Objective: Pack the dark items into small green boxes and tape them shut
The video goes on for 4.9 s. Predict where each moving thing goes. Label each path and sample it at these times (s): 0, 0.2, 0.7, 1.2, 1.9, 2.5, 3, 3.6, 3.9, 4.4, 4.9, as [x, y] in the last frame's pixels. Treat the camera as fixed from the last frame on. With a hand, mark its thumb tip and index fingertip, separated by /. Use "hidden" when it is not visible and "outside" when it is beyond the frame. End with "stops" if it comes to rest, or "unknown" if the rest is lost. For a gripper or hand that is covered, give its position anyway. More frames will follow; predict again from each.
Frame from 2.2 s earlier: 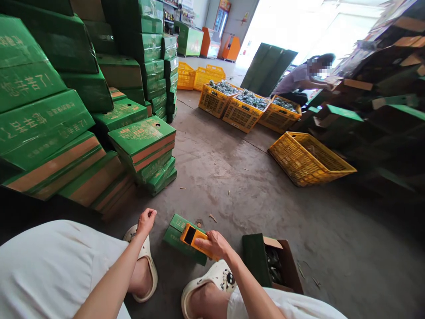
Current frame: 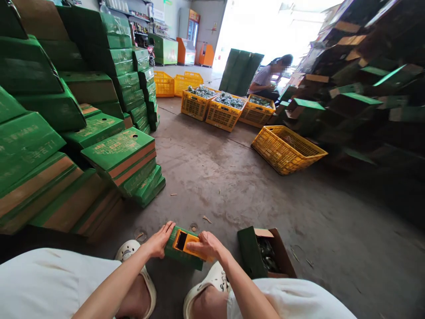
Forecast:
orange tape dispenser: [191, 245] [191, 244] [198, 246] [199, 250] [199, 252] [200, 253] [218, 262] [218, 263] [206, 255] [207, 254] [218, 256]
small green box: [183, 248] [183, 247] [183, 247] [184, 246] [184, 247] [181, 246] [181, 249] [180, 249] [168, 247] stops
left hand: [161, 258]/[176, 223] [161, 258]/[176, 223] [161, 257]/[176, 224] [161, 258]/[176, 223] [166, 259]/[176, 223] [175, 266]/[189, 231] [175, 264]/[187, 232] [187, 270]/[201, 240] [175, 266]/[190, 235] [174, 269]/[191, 239] [174, 270]/[191, 241]
right hand: [187, 246]/[204, 246] [186, 246]/[203, 246] [193, 248]/[208, 248] [195, 252]/[204, 248] [194, 253]/[204, 249] [195, 254]/[203, 251] [214, 263]/[223, 258] [212, 264]/[220, 255] [200, 257]/[209, 250] [206, 256]/[213, 254] [210, 259]/[216, 248]

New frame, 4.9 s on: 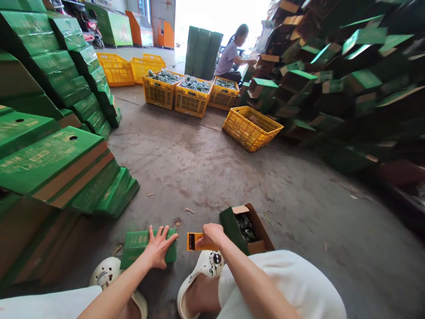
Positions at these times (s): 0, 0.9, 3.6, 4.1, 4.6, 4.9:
orange tape dispenser: [203, 242] [194, 231] [183, 249] [191, 245] stops
small green box: [149, 248] [152, 245] [161, 244] stops
left hand: [162, 269]/[176, 235] [156, 260]/[147, 233] [151, 235]/[149, 239] [136, 229]/[136, 230] [139, 226]/[139, 228] [139, 228]/[140, 231]
right hand: [195, 247]/[200, 234] [191, 235]/[195, 230] [178, 251]/[193, 250] [183, 246]/[199, 245] stops

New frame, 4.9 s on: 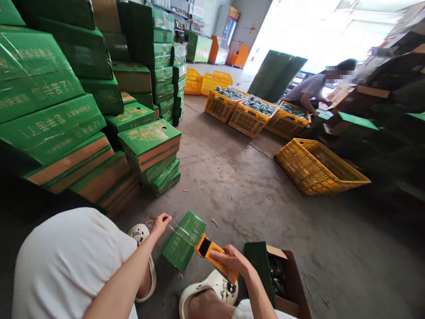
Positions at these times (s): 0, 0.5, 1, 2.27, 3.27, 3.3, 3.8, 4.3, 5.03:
orange tape dispenser: [215, 256] [213, 256] [214, 262] [229, 269] [193, 240] [192, 239] [205, 253] [208, 251] [195, 241]
small green box: [184, 241] [184, 243] [186, 246] [189, 234] [180, 227] [180, 226] [178, 226] [182, 232] [187, 237]
left hand: [172, 217]/[170, 220] [174, 224]/[170, 217] [185, 232]/[177, 224] [185, 252]/[188, 225] [179, 219]/[174, 207] [178, 217]/[173, 207] [174, 217]/[171, 211] [175, 216]/[176, 219] [184, 249]/[182, 220]
right hand: [210, 254]/[223, 262] [209, 255]/[218, 261] [208, 260]/[218, 266] [223, 266]/[236, 276] [190, 241]/[199, 245] [189, 239]/[197, 244] [202, 250]/[209, 262] [203, 247]/[217, 256] [192, 239]/[199, 244]

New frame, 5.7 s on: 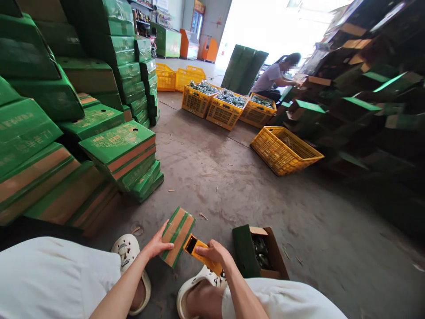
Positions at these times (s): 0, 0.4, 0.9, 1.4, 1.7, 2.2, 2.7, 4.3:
orange tape dispenser: [202, 253] [197, 248] [212, 254] [191, 237] [197, 240] [213, 241] stops
small green box: [176, 237] [174, 226] [170, 228] [172, 227] [170, 228] [168, 228] [174, 177] [109, 129]
small green box: [259, 253] [259, 253] [259, 253] [259, 253] [259, 253] [259, 253] [259, 253] [270, 269]
left hand: [175, 246]/[169, 218] [169, 255]/[173, 223] [167, 247]/[168, 218] [167, 247]/[170, 218] [172, 241]/[166, 216] [169, 222]/[156, 211] [145, 173]/[140, 158] [138, 149]/[118, 120]
right hand: [198, 249]/[207, 256] [191, 246]/[201, 253] [202, 254]/[215, 258] [184, 238]/[191, 232] [193, 238]/[196, 236] [188, 226]/[191, 225] [179, 174]/[172, 178] [251, 253]/[253, 253]

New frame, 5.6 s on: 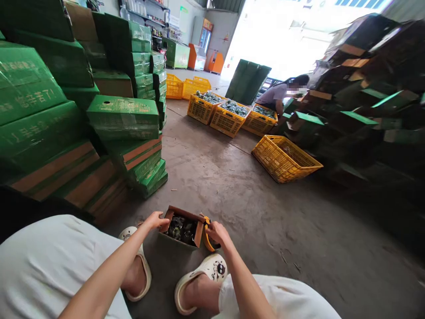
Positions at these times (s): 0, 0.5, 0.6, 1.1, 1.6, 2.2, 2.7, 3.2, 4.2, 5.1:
orange tape dispenser: [210, 236] [210, 236] [210, 236] [210, 236] [210, 236] [210, 236] [210, 236] [210, 227] [189, 213] [184, 214]
right hand: [200, 229]/[205, 235] [192, 232]/[199, 234] unknown

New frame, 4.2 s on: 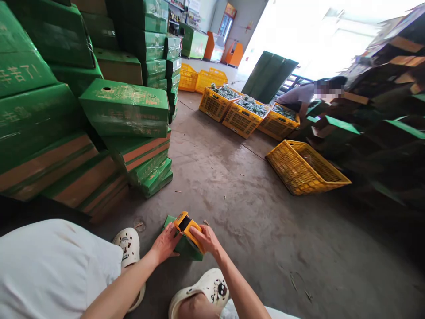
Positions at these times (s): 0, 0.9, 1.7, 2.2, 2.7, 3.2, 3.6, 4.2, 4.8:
orange tape dispenser: [193, 232] [187, 233] [185, 237] [180, 236] [185, 234] [182, 236] [182, 235] [184, 236] [197, 241]
left hand: [176, 257]/[182, 231] [175, 257]/[183, 229] [175, 223]/[171, 228] [159, 219]/[158, 223] [150, 215]/[149, 222] [148, 217]/[148, 223] [160, 221]/[160, 227] [165, 257]/[177, 218] [164, 252]/[178, 222]
right hand: [188, 230]/[195, 239] [186, 231]/[194, 237] [183, 234]/[193, 239] [179, 235]/[189, 239] [184, 234]/[198, 237] [182, 235]/[195, 239] [183, 235]/[194, 240] [183, 236]/[194, 241] [193, 241]/[206, 245]

